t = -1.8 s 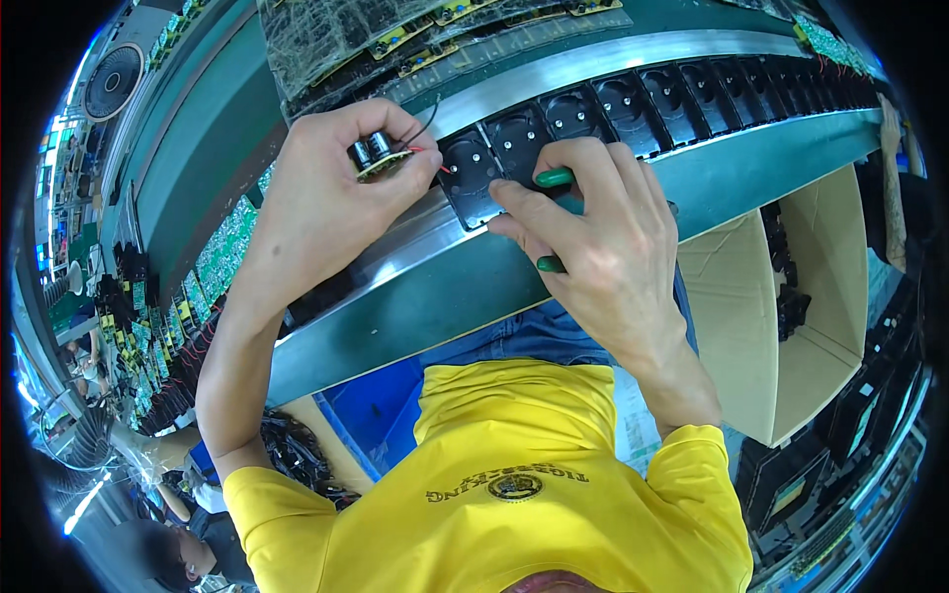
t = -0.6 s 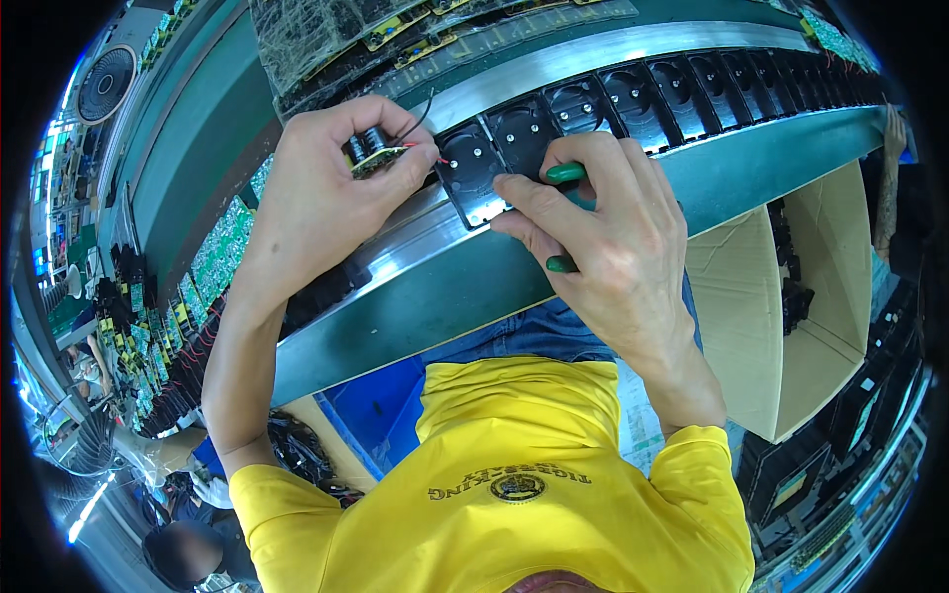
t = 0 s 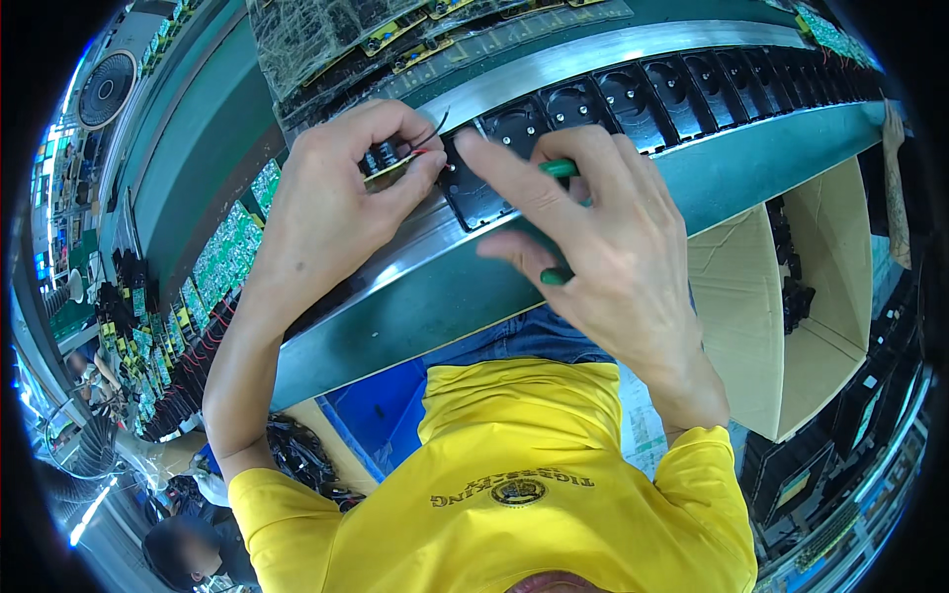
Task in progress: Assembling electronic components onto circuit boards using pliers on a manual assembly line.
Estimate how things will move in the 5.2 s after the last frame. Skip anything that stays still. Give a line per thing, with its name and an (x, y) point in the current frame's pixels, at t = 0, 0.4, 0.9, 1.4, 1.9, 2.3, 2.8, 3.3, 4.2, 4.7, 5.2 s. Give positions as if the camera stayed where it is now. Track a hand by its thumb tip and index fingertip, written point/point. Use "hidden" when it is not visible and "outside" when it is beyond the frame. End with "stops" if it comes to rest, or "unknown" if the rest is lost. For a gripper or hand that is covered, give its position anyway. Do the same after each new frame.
green-handled pliers: (559, 175) (525, 130) (474, 143) (563, 168) (565, 182) (567, 181) (569, 180) (568, 178) (487, 141) (570, 187) (575, 293)
circuit board with red and black wires: (387, 160) (389, 181) (410, 176) (404, 174) (414, 177) (435, 168) (438, 161) (455, 154) (464, 119) (469, 99) (351, 149)
black plastic housing: (474, 185) (474, 185) (474, 185) (478, 181) (479, 182) (481, 183) (482, 182) (484, 189) (513, 185) (491, 169) (397, 229)
left hand: (423, 167)/(423, 154) (410, 173)/(425, 165) (422, 171)/(430, 159) (435, 168)/(431, 159) (434, 158)/(441, 153) (440, 153)/(439, 150) (446, 149)/(443, 149) (460, 149)/(453, 148) (461, 171)/(454, 161) (448, 92)/(452, 76) (362, 204)/(374, 166)
right hand: (499, 224)/(489, 171) outside outside/(438, 36) (527, 213)/(508, 180) (526, 212)/(513, 193) (526, 212)/(513, 195) (526, 212)/(513, 193) (530, 207)/(503, 176) (499, 1)/(466, 48) (536, 215)/(513, 186) (467, 337)/(543, 60)

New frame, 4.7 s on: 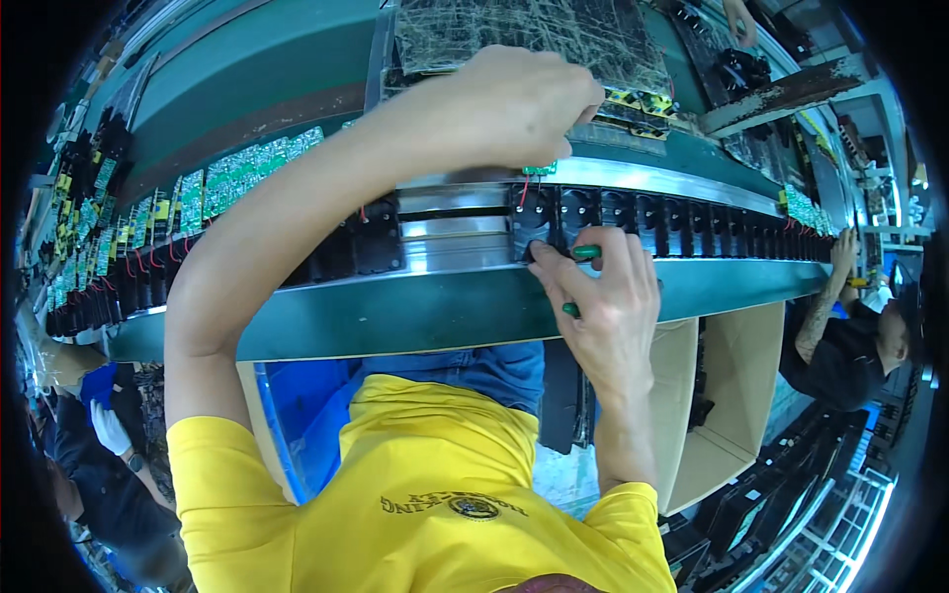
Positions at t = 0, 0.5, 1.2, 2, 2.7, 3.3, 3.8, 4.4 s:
green-handled pliers: (583, 258) (629, 314) (344, 360) (347, 331) (304, 336) (290, 354) (411, 353) hidden
circuit board with red and black wires: (540, 165) (431, 150) (349, 160) (379, 153) (240, 180) stops
black plastic housing: (532, 222) (436, 236) (357, 243) (380, 230) (245, 255) stops
bunch of housings with wired boards: (304, 215) (304, 215) (304, 215) (304, 215) (183, 219) (169, 254) (125, 255) (125, 255)
left hand: (535, 153)/(541, 143) (418, 200)/(453, 176) (371, 358)/(334, 289) (367, 332)/(333, 282) (309, 322)/(279, 286) (295, 331)/(269, 291) (447, 347)/(396, 228) (423, 182)/(438, 153)
right hand: (546, 270)/(544, 242) (544, 327)/(653, 186) (325, 228)/(304, 122) (350, 194)/(331, 125) (122, 246)/(133, 182) (122, 247)/(126, 182) (360, 440)/(372, 261) (798, 240)/(800, 241)

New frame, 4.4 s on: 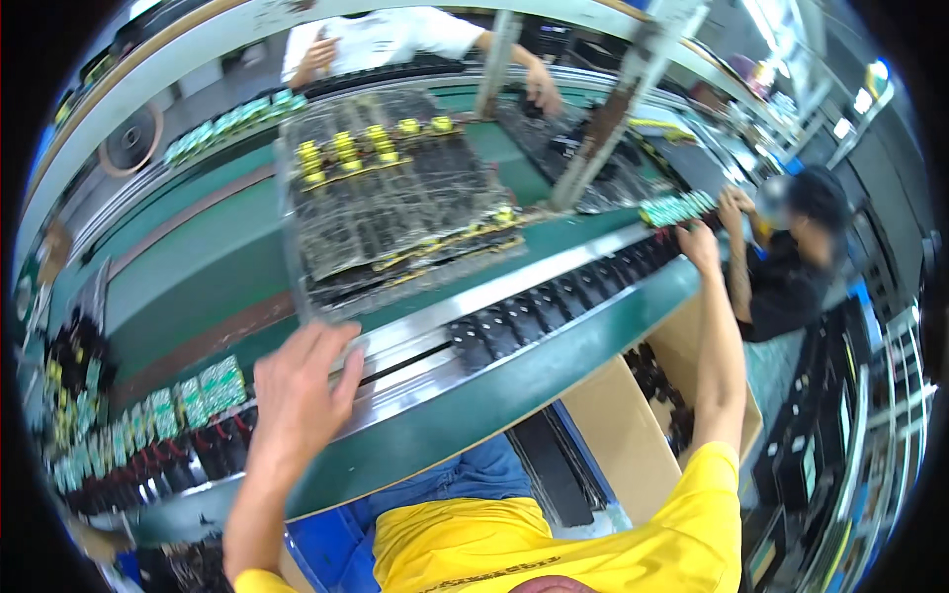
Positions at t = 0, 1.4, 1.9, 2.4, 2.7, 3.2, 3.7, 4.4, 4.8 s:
green-handled pliers: hidden (510, 334) (522, 350) (443, 387) (432, 390) (431, 388) (432, 387) (392, 355) (404, 353)
circuit board with red and black wires: hidden (433, 352) (417, 382) (328, 368) (326, 368) (324, 366) (336, 375) hidden hidden
black plastic housing: (470, 342) (470, 342) (470, 342) (470, 342) (380, 384) (378, 384) (380, 384) (376, 394) (376, 394)
left hand: (354, 356)/(356, 334) (447, 380)/(450, 343) (436, 391)/(429, 383) (355, 374)/(348, 374) (351, 373)/(345, 373) (349, 372)/(341, 370) (357, 379)/(351, 374) (348, 380)/(359, 373) (369, 375)/(372, 369)
right hand: (686, 233)/(690, 232) (455, 365)/(446, 338) (511, 372)/(491, 365) (415, 410)/(411, 392) (410, 405)/(406, 392) (409, 406)/(406, 394) (413, 406)/(404, 388) (428, 276)/(379, 294) (429, 278)/(408, 303)

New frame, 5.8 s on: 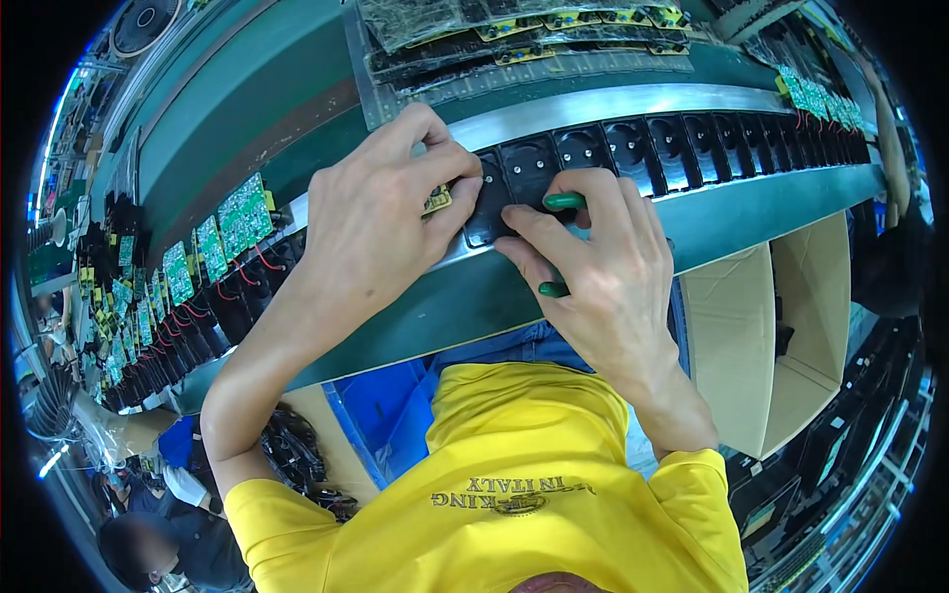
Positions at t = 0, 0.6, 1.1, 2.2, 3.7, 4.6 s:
green-handled pliers: (562, 208) (559, 207) (558, 205) (482, 163) (660, 201) (722, 94)
circuit board with red and black wires: (436, 200) (437, 192) (449, 196) (451, 192) (282, 186) (282, 186)
black plastic housing: (485, 203) (483, 205) (486, 205) (315, 271) stops
circuit board with red and black wires: hidden hidden hidden hidden outside (590, 57)
left hand: (456, 182)/(455, 178) (460, 177)/(452, 180) (463, 175)/(459, 177) (455, 192)/(451, 190) outside (599, 101)/outside
right hand: (521, 238)/(520, 214) (518, 239)/(518, 215) (518, 238)/(517, 213) (490, 42)/(445, 65) (591, 240)/(592, 192) (638, 97)/(641, 39)

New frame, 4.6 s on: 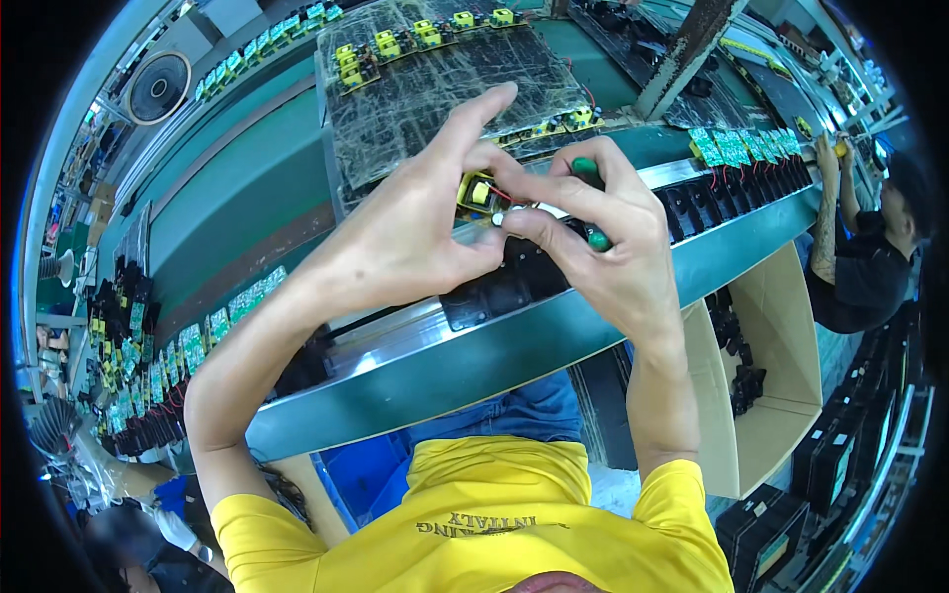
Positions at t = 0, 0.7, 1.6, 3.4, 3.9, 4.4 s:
green-handled pliers: (584, 200) (512, 366) (566, 313) (519, 298) stops
circuit board with red and black wires: (479, 199) (436, 320) (375, 314) (399, 270) (406, 265) (417, 267)
left hand: (489, 231)/(510, 109) (448, 314)/(471, 277) (439, 304)/(440, 286) (420, 281)/(416, 271) (424, 274)/(421, 263) (431, 279)/(426, 272)
right hand: (519, 221)/(511, 177) (503, 279)/(478, 282) (483, 305)/(473, 275) (488, 322)/(486, 305) stops

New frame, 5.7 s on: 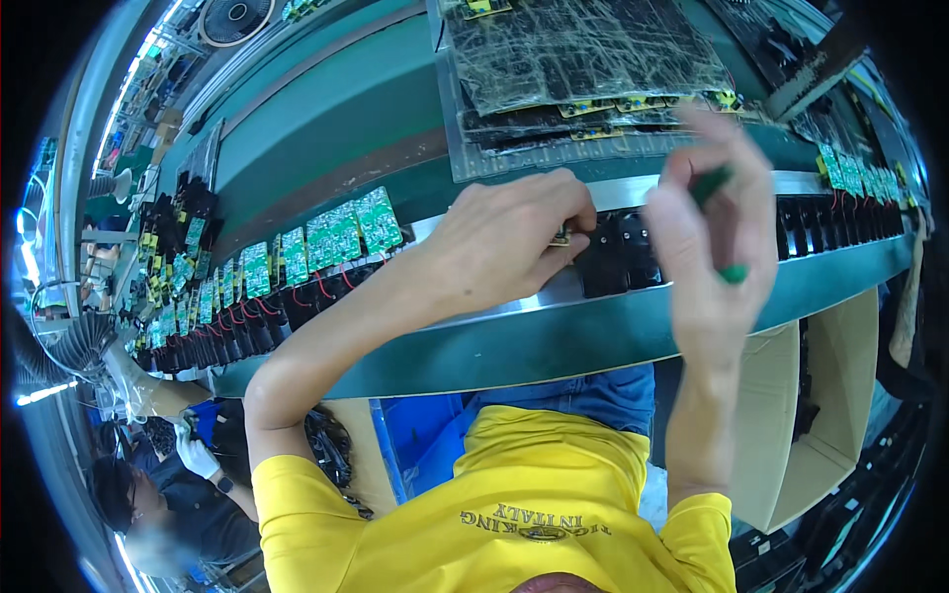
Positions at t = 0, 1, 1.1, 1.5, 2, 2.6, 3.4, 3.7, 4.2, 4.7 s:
green-handled pliers: (715, 200) (652, 268) (651, 272) (649, 275) (648, 273) (668, 265) (688, 281) (697, 288) (717, 279) hidden
circuit board with red and black wires: (560, 234) (537, 219) (543, 222) (546, 230) (562, 229) (567, 234) (558, 232) (562, 204) (568, 152) (415, 193)
black plastic housing: (601, 258) (592, 252) (590, 251) (593, 253) (593, 253) (600, 273) (600, 273) (596, 269) (588, 262) (451, 286)
left hand: (567, 240)/(570, 230) (567, 227)/(576, 220) (571, 226)/(577, 221) (571, 222)/(570, 223) (574, 221)/(571, 223) (576, 227)/(574, 224) (573, 230)/(568, 222) (559, 230)/(560, 216) (555, 224)/(587, 191) (432, 278)/(442, 231)
right hand: (665, 186)/(649, 133) (613, 296)/(618, 275) (611, 293)/(616, 272) (608, 293)/(614, 272) (610, 290)/(615, 272) (606, 282)/(617, 235) (638, 123)/(609, 149) (624, 232)/(610, 196) (675, 268)/(687, 236) (841, 208)/(847, 215)

